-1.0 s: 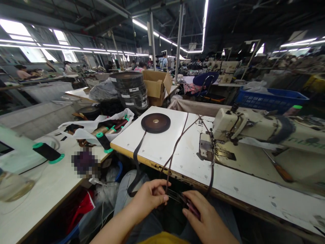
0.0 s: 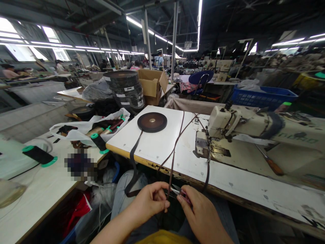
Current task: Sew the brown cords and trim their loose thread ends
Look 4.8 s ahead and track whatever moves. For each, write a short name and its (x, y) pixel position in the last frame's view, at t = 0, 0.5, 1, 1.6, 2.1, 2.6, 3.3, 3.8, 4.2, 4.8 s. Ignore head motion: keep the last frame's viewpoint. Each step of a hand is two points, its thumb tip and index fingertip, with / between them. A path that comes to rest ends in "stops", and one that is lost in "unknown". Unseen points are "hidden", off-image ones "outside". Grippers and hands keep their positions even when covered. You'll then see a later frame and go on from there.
purple-handled thread snips: (181, 194) (181, 194) (183, 190) (190, 190) (186, 192) (187, 191) (187, 195) (185, 194) (188, 191) (183, 197)
left hand: (172, 205)/(170, 189) (174, 212)/(173, 195) (175, 211)/(174, 195) (174, 213)/(175, 192) (174, 210)/(173, 191) (174, 198)/(172, 196) (170, 190)/(171, 189) (173, 205)/(174, 191) (175, 206)/(174, 196) (173, 202)/(172, 191)
right hand: (181, 195)/(179, 194) (179, 195)/(179, 197) (181, 191)/(181, 195) (184, 187)/(184, 193) (176, 196)/(177, 201) (181, 195)/(180, 200) (180, 197)/(177, 187) (179, 197)/(183, 205) (181, 196)/(180, 200) (174, 204)/(176, 208)

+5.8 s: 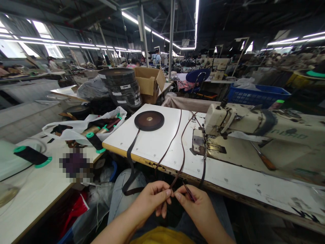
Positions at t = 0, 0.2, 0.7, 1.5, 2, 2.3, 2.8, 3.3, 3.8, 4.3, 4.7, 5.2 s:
purple-handled thread snips: (188, 190) (185, 192) (186, 187) (179, 188) (187, 186) (186, 188) (182, 192) (182, 194) (226, 180) (189, 190) (184, 196) (187, 189)
long thin brown cord: (171, 186) (175, 187) (166, 180) (170, 184) (168, 185) (170, 186) (175, 190) (175, 189) (170, 188) (177, 190) stops
left hand: (174, 189)/(173, 194) (175, 193)/(174, 189) (171, 186)/(169, 193) (175, 195)/(169, 201) (177, 206)/(171, 201) (174, 199)/(175, 200) (179, 197)/(175, 206) (175, 199)/(175, 205) (172, 197)/(173, 197) (177, 202)/(178, 203) (178, 194)/(178, 190) (178, 194)/(175, 196)
right hand: (176, 192)/(176, 198) (171, 193)/(173, 200) (182, 189)/(180, 184) (183, 189)/(179, 189) (183, 186)/(183, 187) (177, 189)/(175, 189) (177, 192)/(176, 199) (178, 195)/(179, 203) (210, 180)/(212, 190) (180, 191)/(179, 194) (174, 199)/(178, 204) (177, 190)/(178, 192)

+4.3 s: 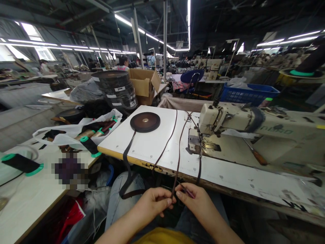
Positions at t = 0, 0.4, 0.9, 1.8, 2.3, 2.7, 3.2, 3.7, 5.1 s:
purple-handled thread snips: (185, 189) (181, 195) (183, 188) (181, 190) (181, 192) (183, 188) (185, 188) (183, 187) (183, 189)
long thin brown cord: (174, 190) (173, 187) (173, 188) (174, 188) (175, 187) (175, 187) (172, 186) (175, 185) (155, 179)
left hand: (174, 202)/(175, 203) (174, 193)/(174, 190) (175, 194)/(172, 196) (168, 197)/(167, 202) (164, 179)/(162, 185) (160, 193)/(163, 184) (174, 199)/(171, 188) (175, 203)/(173, 186) (157, 181)/(152, 172)
right hand: (176, 190)/(176, 193) (170, 198)/(175, 203) (173, 190)/(175, 192) (174, 192)/(176, 197) (173, 193)/(176, 199) (175, 190)/(176, 195) (176, 188)/(175, 189) (174, 188)/(174, 191) (176, 191)/(178, 196)

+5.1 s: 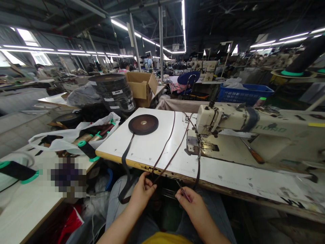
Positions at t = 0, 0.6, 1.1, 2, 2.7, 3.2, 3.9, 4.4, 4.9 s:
purple-handled thread snips: (183, 191) (182, 194) (171, 210) (194, 200) (186, 188) (186, 187) (187, 184) (181, 188) (191, 185)
long thin brown cord: (155, 182) (154, 189) (152, 173) (142, 163) (166, 180) (163, 180) (159, 179) (164, 186) (163, 186)
left hand: (157, 183)/(151, 175) (155, 199)/(153, 204) (155, 168)/(156, 177) (140, 158)/(142, 156) (161, 192)/(161, 180) (164, 174)/(166, 179) (160, 176)/(161, 182) (165, 178)/(164, 184) (163, 177)/(162, 183)
right hand: (175, 193)/(178, 198) (173, 196)/(176, 200) (161, 217)/(161, 204) (183, 202)/(184, 205) (181, 187)/(180, 201) unknown

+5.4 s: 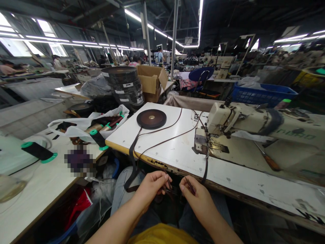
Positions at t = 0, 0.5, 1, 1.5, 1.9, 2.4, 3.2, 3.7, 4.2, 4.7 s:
purple-handled thread snips: (190, 185) (181, 192) (180, 192) (180, 190) (178, 192) (183, 191) (183, 190) (184, 189) (181, 198) (188, 184)
left hand: (170, 173)/(171, 181) (171, 173)/(171, 182) (172, 175)/(171, 183) (173, 176)/(172, 185) (174, 178)/(172, 186) (172, 174)/(173, 184) (171, 174)/(167, 180) (170, 171)/(171, 177) (168, 170)/(165, 176) (170, 189)/(175, 173)
right hand: (179, 184)/(181, 188) (179, 193)/(179, 194) (179, 194)/(179, 197) (178, 191)/(176, 195) (177, 195)/(177, 198) (174, 194)/(177, 196) (176, 190)/(174, 198) (176, 191)/(175, 200) (173, 198)/(173, 204) (183, 184)/(181, 197)

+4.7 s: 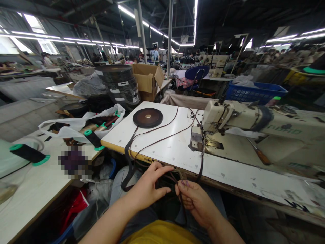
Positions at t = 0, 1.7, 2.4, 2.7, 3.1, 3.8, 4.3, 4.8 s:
purple-handled thread snips: (184, 180) (202, 194) (192, 178) (192, 182) (191, 184) (188, 187) (182, 189) (230, 179)
long thin brown cord: (171, 176) (159, 153) (176, 170) (176, 173) (177, 175) (176, 183) (177, 184) (167, 172)
left hand: (167, 187)/(172, 170) (157, 152)/(158, 152) (167, 174)/(172, 171) (176, 171)/(173, 176) (178, 174)/(175, 179) (173, 183)/(175, 185) (174, 183)/(175, 185) (167, 173)/(167, 176)
right hand: (179, 181)/(178, 193) (196, 191)/(189, 201) (181, 177)/(178, 175) (181, 179)/(177, 176) (184, 179)/(180, 180) (182, 186)/(180, 188) (185, 189)/(183, 190) (215, 174)/(213, 177)

